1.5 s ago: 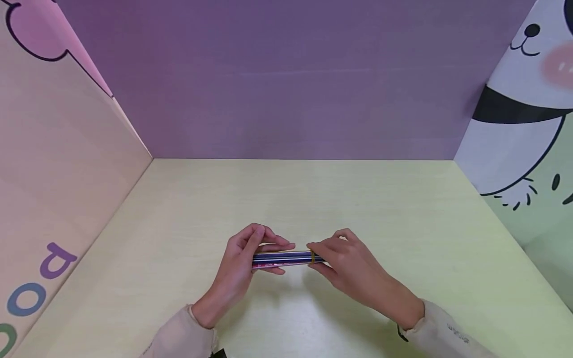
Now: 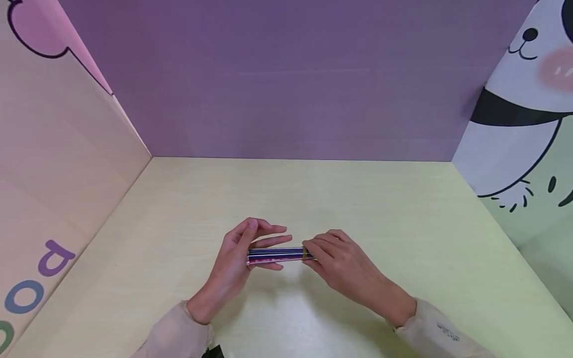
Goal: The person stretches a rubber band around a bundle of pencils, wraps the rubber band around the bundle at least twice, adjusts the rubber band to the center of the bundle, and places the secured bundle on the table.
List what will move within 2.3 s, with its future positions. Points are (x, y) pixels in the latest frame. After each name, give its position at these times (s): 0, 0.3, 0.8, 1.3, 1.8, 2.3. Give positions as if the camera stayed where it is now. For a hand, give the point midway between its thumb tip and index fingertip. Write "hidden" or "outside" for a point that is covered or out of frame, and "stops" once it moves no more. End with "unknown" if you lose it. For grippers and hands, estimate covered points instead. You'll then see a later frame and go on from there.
left hand: (258, 225) (260, 225) (264, 228) (263, 228) (277, 248) (269, 258)
right hand: (295, 252) (281, 252) (286, 254) (293, 252) (300, 250) (321, 258)

